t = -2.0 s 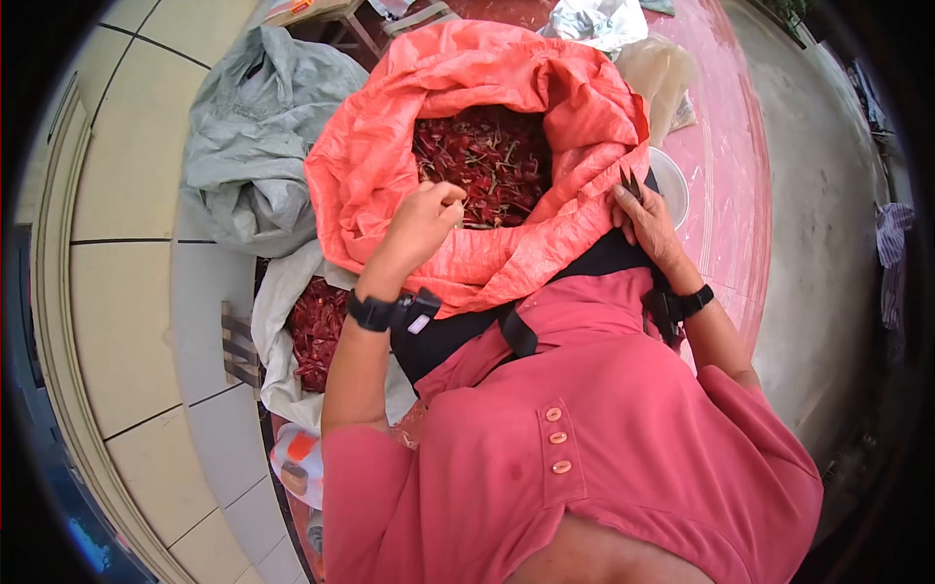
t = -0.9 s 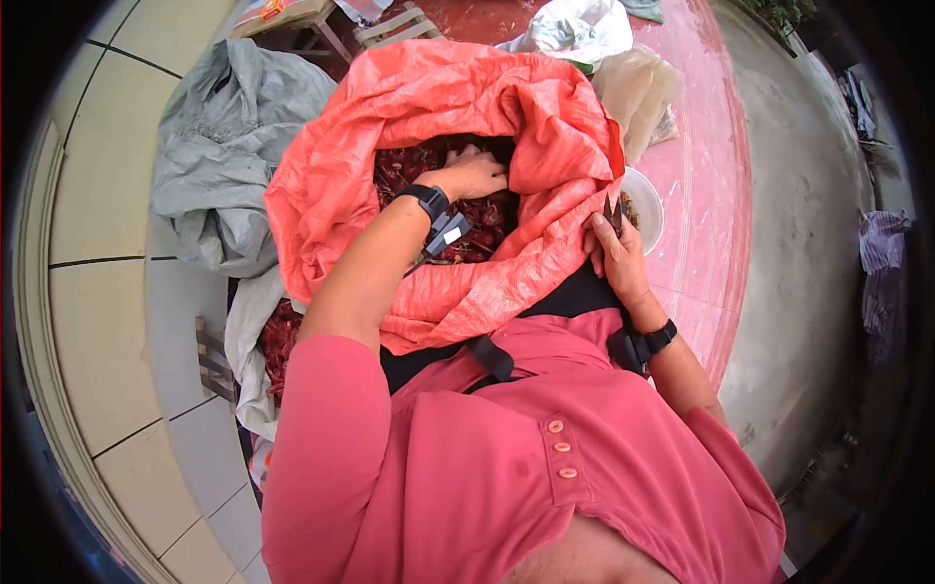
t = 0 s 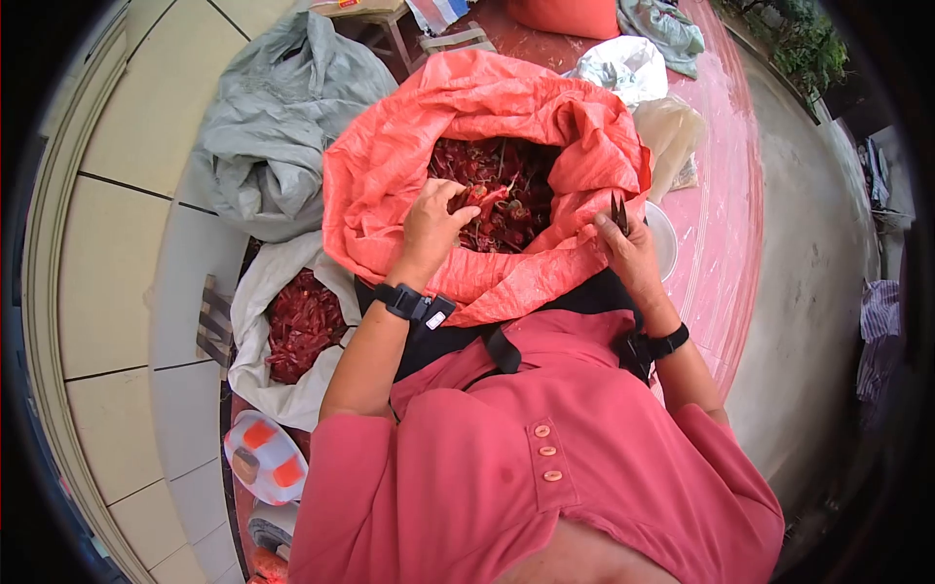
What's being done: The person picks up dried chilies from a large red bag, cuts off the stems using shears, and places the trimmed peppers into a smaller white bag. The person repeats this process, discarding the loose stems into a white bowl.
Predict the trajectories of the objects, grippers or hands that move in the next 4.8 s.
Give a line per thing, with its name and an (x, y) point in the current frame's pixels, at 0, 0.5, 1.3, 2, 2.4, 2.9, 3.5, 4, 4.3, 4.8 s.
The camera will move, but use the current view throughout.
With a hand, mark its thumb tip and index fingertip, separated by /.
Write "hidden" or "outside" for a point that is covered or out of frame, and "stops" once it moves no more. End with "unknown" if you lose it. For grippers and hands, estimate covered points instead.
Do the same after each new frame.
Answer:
small metal shears: (619, 218) (521, 182) (496, 221) (527, 204) (540, 207) (534, 206) (678, 200) (685, 229) (611, 255) (575, 188)
bright red dried chili: (479, 200) (483, 194) (481, 232) (491, 229) (493, 235) (494, 239) (394, 265) hidden hidden hidden
left hand: (471, 210)/(460, 194) (486, 208)/(477, 193) (488, 230)/(490, 225) (500, 240)/(478, 238) (500, 242)/(488, 236) (495, 244)/(493, 242) (397, 275)/(404, 259) (378, 260)/(374, 239) (500, 208)/(481, 191) (508, 210)/(503, 184)
right hand: (599, 219)/(596, 224) (498, 192)/(501, 192) (492, 224)/(491, 210) (507, 208)/(504, 216) (511, 218)/(507, 218) (507, 223)/(513, 225) (648, 198)/(649, 197) (668, 221)/(660, 233) (591, 260)/(596, 264) (545, 198)/(537, 187)

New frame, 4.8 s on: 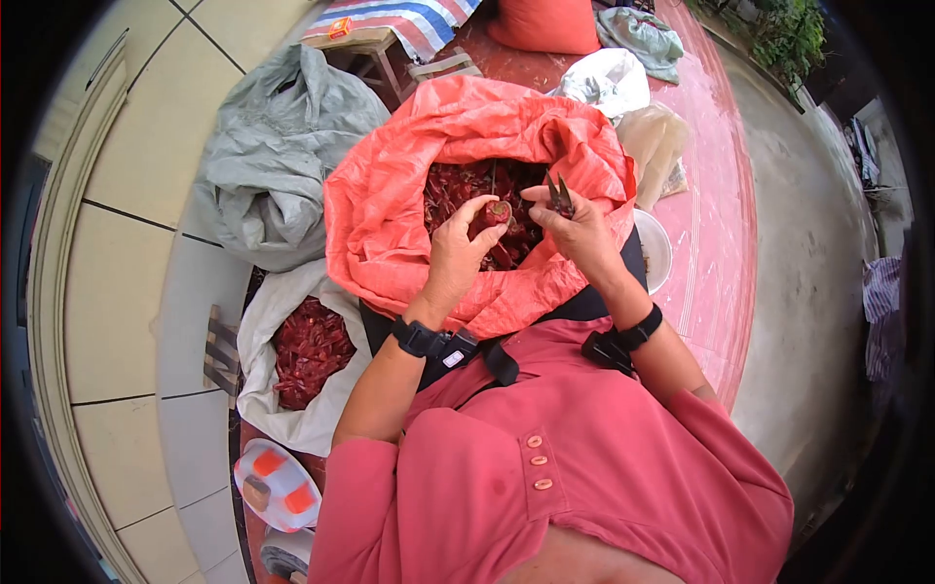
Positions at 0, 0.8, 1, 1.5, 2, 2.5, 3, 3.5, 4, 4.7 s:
small metal shears: (561, 200) (514, 249) (534, 230) (537, 231) (647, 217) (668, 237) (664, 230) (529, 211) (528, 223) (648, 207)
dark red dried chili: (492, 216) (492, 248) (497, 253) (499, 258) (368, 271) hidden hidden hidden hidden hidden
dark red dried chili: hidden hidden hidden hidden hidden hidden hidden (485, 232) (493, 243) (486, 262)
left hand: (501, 226)/(494, 202) (514, 260)/(505, 247) (511, 263)/(494, 250) (502, 268)/(491, 255) (382, 271)/(363, 257) (339, 290)/(328, 269) (458, 255)/(458, 243) (498, 240)/(485, 211) (506, 253)/(489, 243) (510, 282)/(507, 247)
right hand: (534, 212)/(526, 202) (505, 246)/(510, 236) (507, 236)/(508, 240) (512, 241)/(515, 247) (627, 207)/(628, 200) (658, 244)/(658, 234) (647, 235)/(642, 226) (499, 225)/(494, 213) (493, 233)/(501, 234) (627, 199)/(618, 206)

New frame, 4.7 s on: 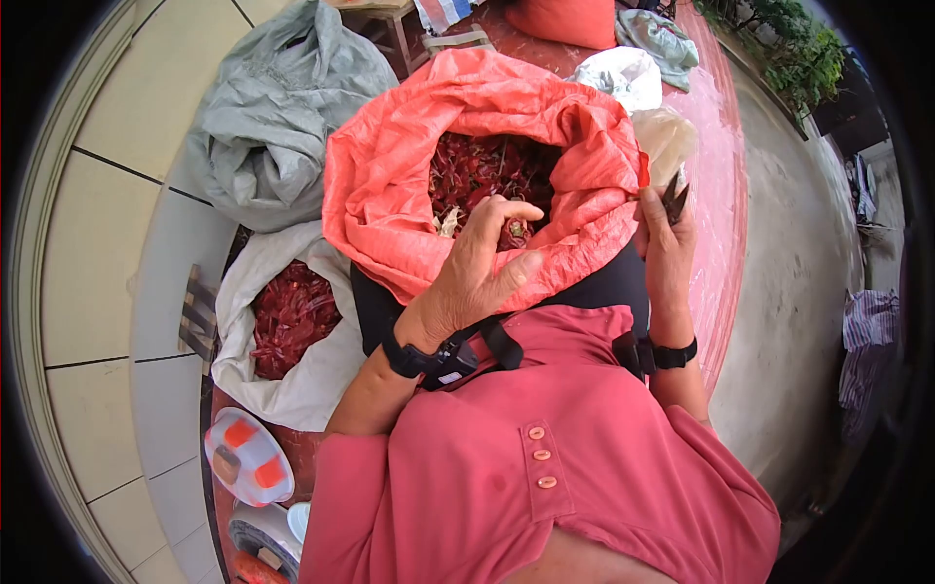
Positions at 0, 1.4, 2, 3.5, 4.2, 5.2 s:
small metal shears: (673, 201) (552, 258) (547, 253) (575, 219) (671, 234) (552, 263)
dark red dried chili: (513, 232) (497, 254) (501, 244) (535, 280) (511, 235) (513, 258)
left hand: (538, 256)/(535, 219) (498, 264)/(494, 242) (510, 255)/(501, 233) (536, 288)/(533, 277) (522, 255)/(495, 241) (515, 272)/(506, 259)
right hand: (654, 190)/(644, 195) (553, 273)/(557, 251) (535, 262)/(546, 252) (580, 213)/(570, 237) (663, 236)/(657, 243) (554, 284)/(559, 256)

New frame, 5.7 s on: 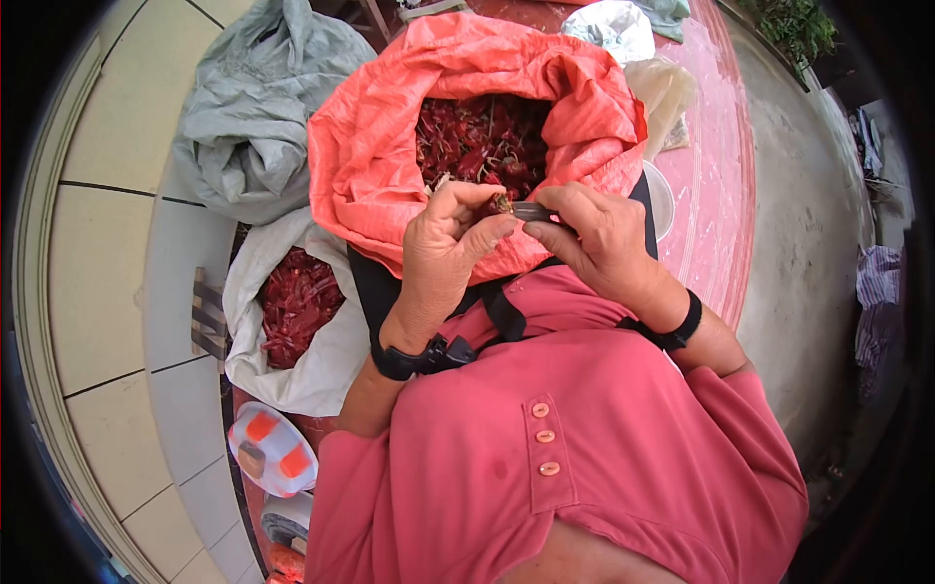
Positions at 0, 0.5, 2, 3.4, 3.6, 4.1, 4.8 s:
small metal shears: (533, 213) (544, 257) (529, 233) (656, 173) (682, 192) (670, 217) (654, 174)
dark red dried chili: (492, 207) (504, 241) (510, 236) (643, 167) (671, 177) (692, 175) (476, 181)
left hand: (511, 222)/(499, 195) (513, 259)/(510, 231) (503, 236)/(506, 223) (647, 172)/(649, 172) (672, 175)/(674, 177) (689, 188)/(693, 163) (481, 207)/(456, 182)
right hand: (531, 232)/(545, 207) (543, 250)/(542, 277) (532, 242)/(527, 248) (651, 181)/(649, 182) (692, 188)/(669, 191) (675, 187)/(667, 182) (672, 151)/(627, 163)

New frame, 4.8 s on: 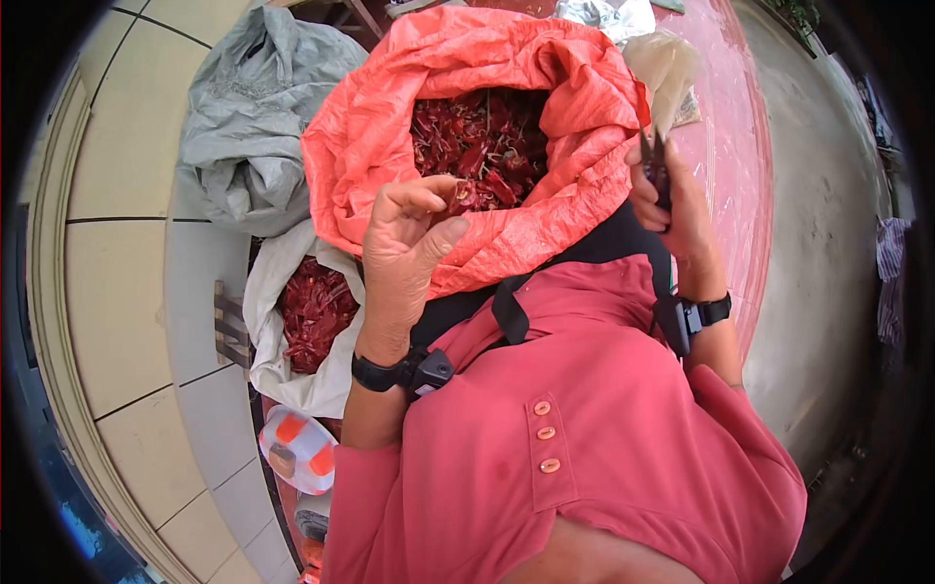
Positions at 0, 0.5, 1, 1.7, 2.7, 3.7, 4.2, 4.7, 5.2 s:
small metal shears: (656, 166) (521, 210) (508, 219) (522, 227) (514, 217) (675, 143) (650, 167) (653, 164) (542, 172)
dark red dried chili: (456, 200) (462, 212) (469, 217) (476, 223) (483, 220) (389, 238) hidden hidden hidden
left hand: (463, 226)/(434, 204) (477, 239)/(446, 212) (479, 241)/(450, 218) (478, 242)/(448, 221) (487, 231)/(488, 210) (384, 252)/(383, 224) (376, 232)/(370, 209) (467, 161)/(452, 126) (478, 179)/(479, 152)
right hand: (674, 140)/(626, 156) (525, 230)/(530, 215) (519, 230)/(520, 226) (527, 242)/(525, 221) (519, 232)/(526, 201) (693, 135)/(656, 133) (635, 165)/(631, 168) (635, 165)/(635, 170) (515, 192)/(508, 168)

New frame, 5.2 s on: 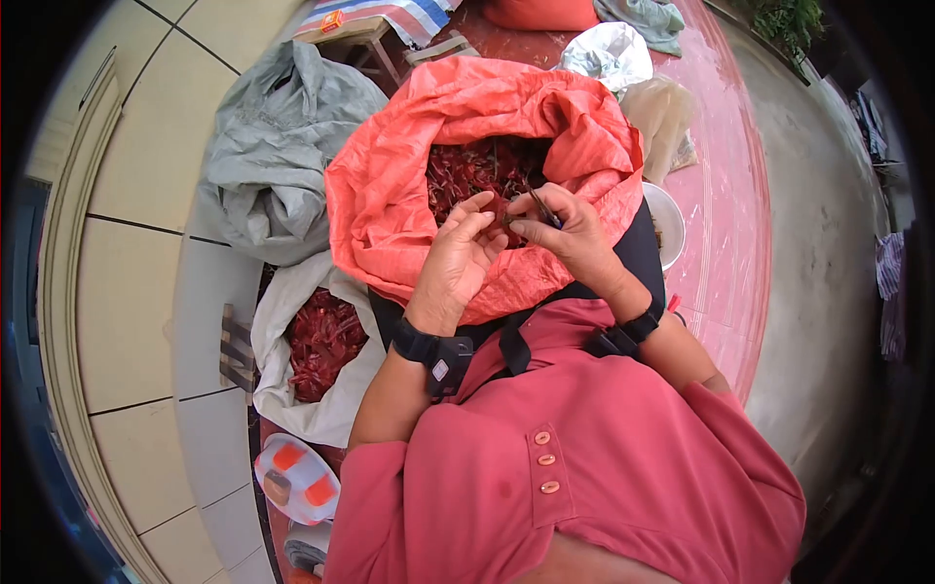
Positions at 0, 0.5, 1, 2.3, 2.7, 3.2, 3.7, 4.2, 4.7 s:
small metal shears: (544, 210) (566, 234) (549, 262) (672, 197) (525, 177) (541, 170) (503, 248) (525, 210) (524, 206)
dark red dried chili: (495, 219) (523, 256) (531, 291) (322, 323) hidden hidden hidden hidden hidden
long dark red dried chili: hidden hidden hidden (506, 229) (506, 229) (487, 206) (497, 264) (483, 239) (492, 265)
left hand: (487, 216)/(488, 193) (551, 270)/(549, 227) (558, 298)/(546, 316) (333, 321)/(317, 316) (404, 250)/(402, 240) (490, 230)/(467, 194) (499, 235)/(497, 209) (510, 238)/(492, 217) (512, 268)/(492, 252)
right hand: (520, 228)/(514, 206) (545, 246)/(542, 239) (533, 276)/(533, 265) (662, 191)/(662, 194) (530, 196)/(534, 187) (513, 182)/(514, 181) (503, 238)/(491, 224) (494, 224)/(497, 216) (507, 224)/(505, 233)

